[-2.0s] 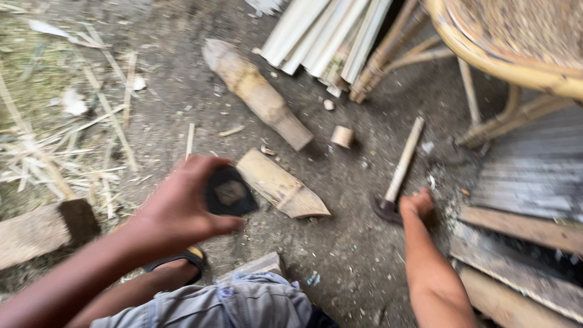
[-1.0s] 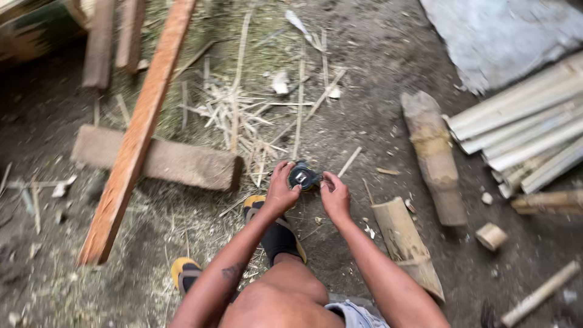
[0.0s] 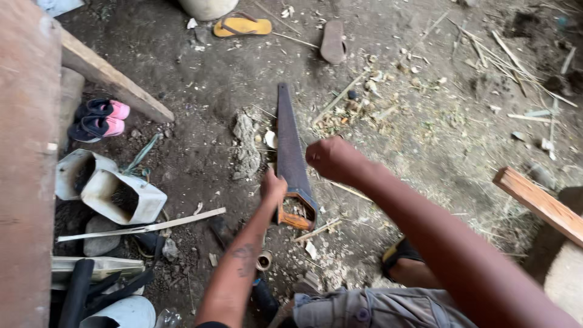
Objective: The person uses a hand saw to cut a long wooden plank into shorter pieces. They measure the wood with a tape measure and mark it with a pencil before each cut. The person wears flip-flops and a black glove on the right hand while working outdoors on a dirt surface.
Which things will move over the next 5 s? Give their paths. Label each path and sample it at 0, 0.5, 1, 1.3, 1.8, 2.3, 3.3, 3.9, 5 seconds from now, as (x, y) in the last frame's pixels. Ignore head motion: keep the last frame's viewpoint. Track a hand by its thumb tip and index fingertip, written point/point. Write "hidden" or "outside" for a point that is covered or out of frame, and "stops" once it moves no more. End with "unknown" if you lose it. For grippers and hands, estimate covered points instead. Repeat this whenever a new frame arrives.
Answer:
hand saw with black and orange handle: (291, 164) (301, 157) outside outside outside outside (559, 152) (515, 164) (513, 176)
long orange wooden plank: (542, 204) (542, 204) (542, 204) outside outside outside stops
left hand: (281, 181)/(279, 180) (311, 179)/(308, 179) (473, 112)/(467, 122) (447, 151)/(433, 153) (438, 173)/(431, 179) (445, 165)/(435, 166) (447, 169)/(435, 175) (451, 168)/(437, 174) (440, 167)/(432, 171)
right hand: (312, 162)/(312, 169) (343, 202)/(334, 188) (567, 141)/(559, 146) (505, 229)/(503, 234) (516, 230)/(510, 234) (472, 223)/(470, 223) (500, 220)/(496, 225) outside outside/(577, 216)

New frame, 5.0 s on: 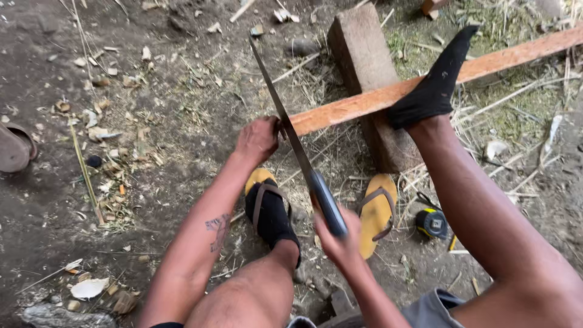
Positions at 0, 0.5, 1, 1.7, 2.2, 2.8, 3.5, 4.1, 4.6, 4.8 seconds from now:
hand saw with black and orange handle: (302, 157) (315, 196) (280, 127) (281, 123) (275, 115) (285, 114) (308, 185) (315, 204) (308, 189) (322, 204)
long orange wooden plank: (433, 80) (433, 80) (433, 80) (439, 80) (434, 82) (443, 79) (460, 84) (460, 72) (459, 82) (459, 67)
left hand: (272, 127)/(272, 131) (273, 127)/(274, 128) (295, 104)/(291, 105) (315, 130)/(318, 116) (318, 129)/(321, 118) (321, 132)/(323, 120) (322, 134)/(321, 125) (320, 127)/(317, 116) (320, 136)/(315, 121) (321, 133)/(314, 117)
right hand: (426, 77)/(406, 86) (344, 128)/(346, 129) (334, 146)/(333, 147) (447, 58)/(418, 66) (461, 45)/(415, 51) (469, 47)/(401, 55) (482, 49)/(414, 64) (475, 50)/(420, 59) (473, 48)/(410, 62) (472, 52)/(417, 60)

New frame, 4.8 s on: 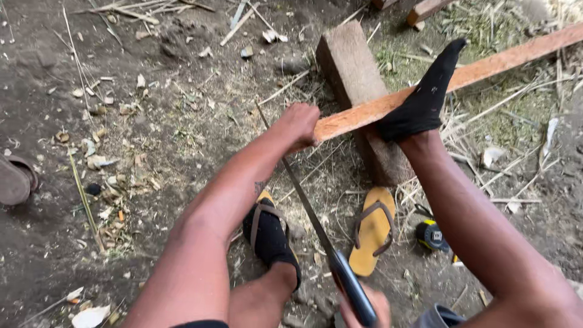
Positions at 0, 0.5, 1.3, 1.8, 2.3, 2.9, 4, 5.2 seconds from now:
hand saw with black and orange handle: (315, 221) (320, 236) (256, 136) (260, 132) (273, 148) (263, 128) (261, 127) (270, 130)
long orange wooden plank: (437, 85) (439, 88) (437, 78) (442, 86) (445, 82) (445, 79) (445, 74) (465, 80)
left hand: (312, 149)/(304, 134) (311, 148)/(302, 137) (303, 147)/(294, 129) (307, 144)/(301, 130) stops
right hand: (451, 68)/(401, 76) (449, 67)/(398, 72) (441, 69)/(392, 76) (443, 67)/(398, 73) (435, 70)/(393, 78) (437, 70)/(397, 78) (441, 62)/(393, 73) (385, 76)/(451, 37)

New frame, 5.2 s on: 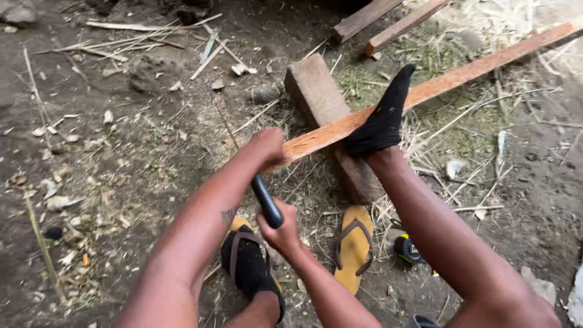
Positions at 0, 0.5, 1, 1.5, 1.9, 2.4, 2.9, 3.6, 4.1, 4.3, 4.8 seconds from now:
hand saw with black and orange handle: (240, 155) (234, 155) (261, 195) (283, 233) (273, 222) (233, 147) (230, 136) (246, 162) (336, 170) (384, 178) (463, 177)
long orange wooden plank: (419, 94) (408, 98) (407, 94) (407, 87) (405, 93) (404, 91) (394, 99) (394, 99) (394, 99) (394, 99) (551, 74)
small wooden offcut: hidden hidden hidden hidden hidden hidden hidden hidden (287, 123) (318, 120) hidden
left hand: (283, 160)/(272, 151) (273, 157)/(272, 153) (273, 154)/(271, 150) (278, 156)/(274, 145) (275, 150)/(272, 143) (270, 149)/(270, 146) (262, 132)/(270, 132) (206, 110)/(214, 102) (282, 154)/(270, 127) (317, 139)/(304, 123) (320, 142)/(309, 135)
right hand: (346, 95)/(401, 57) (386, 72)/(397, 66) (388, 74)/(400, 58) (382, 68)/(394, 52) (397, 72)/(390, 67) (391, 76)/(363, 87) (394, 75)/(360, 84) (273, 237)/(277, 237) (372, 240)/(378, 258) (418, 258)/(423, 271) (499, 237)/(495, 251)

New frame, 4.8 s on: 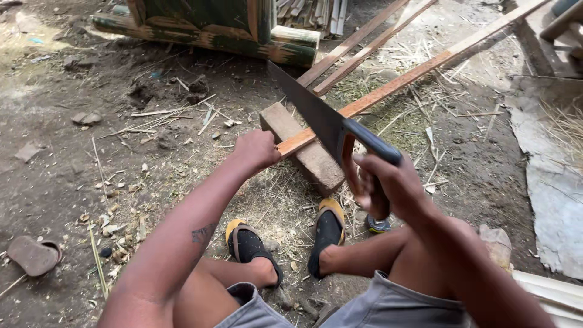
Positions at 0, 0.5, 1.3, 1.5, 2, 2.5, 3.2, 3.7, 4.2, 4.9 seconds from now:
hand saw with black and orange handle: (332, 132) (358, 147) (414, 210) stops
long orange wooden plank: (405, 79) (391, 87) (391, 87) (391, 87) (391, 87) (391, 87) (372, 98) (384, 104) (386, 109) (374, 120)
left hand: (272, 153)/(265, 152) (332, 143)/(323, 146) (329, 176)/(325, 174) (317, 163)/(312, 160) (304, 168)/(301, 166) (301, 168)/(296, 170) (291, 171)/(284, 181) (290, 180)/(281, 175) (293, 173)/(288, 162) (305, 149)/(299, 153)
right hand: (358, 158)/(364, 169) (387, 147)/(378, 173) (364, 196)/(362, 195) (367, 166)/(362, 161) (319, 175)/(317, 175) (326, 175)/(326, 178) (311, 145)/(309, 143) (320, 147)/(319, 146) (323, 149)/(321, 147) (339, 156)/(337, 159)

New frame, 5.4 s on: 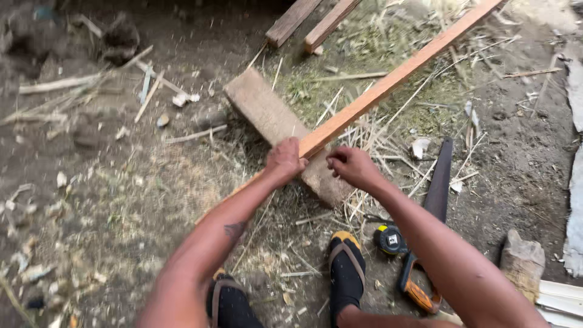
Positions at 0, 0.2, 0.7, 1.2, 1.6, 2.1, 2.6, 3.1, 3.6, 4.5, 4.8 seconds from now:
black and yellow tape measure: (390, 240) (390, 240) (390, 240) (390, 240) (390, 240) (343, 233) (210, 243) (190, 237) (169, 243) (252, 193) (249, 194)
long orange wooden plank: (373, 95) (353, 111) (257, 174) (238, 179) (232, 193) stops
left hand: (307, 162)/(294, 151) (260, 198)/(257, 192) (145, 244)/(126, 226) (186, 233)/(173, 210) (299, 225)/(296, 199) (308, 232)/(307, 226) (208, 251)/(220, 241) outside outside (206, 209)/(196, 225) (208, 215)/(195, 230)
right hand: (332, 165)/(329, 165) (312, 177)/(310, 175) (238, 207)/(236, 203) (261, 214)/(256, 208) (350, 203)/(355, 204) (338, 247)/(344, 222) (212, 257)/(220, 222) (206, 241)/(205, 224) (171, 249)/(181, 239) (233, 199)/(239, 193) (242, 192)/(231, 183)

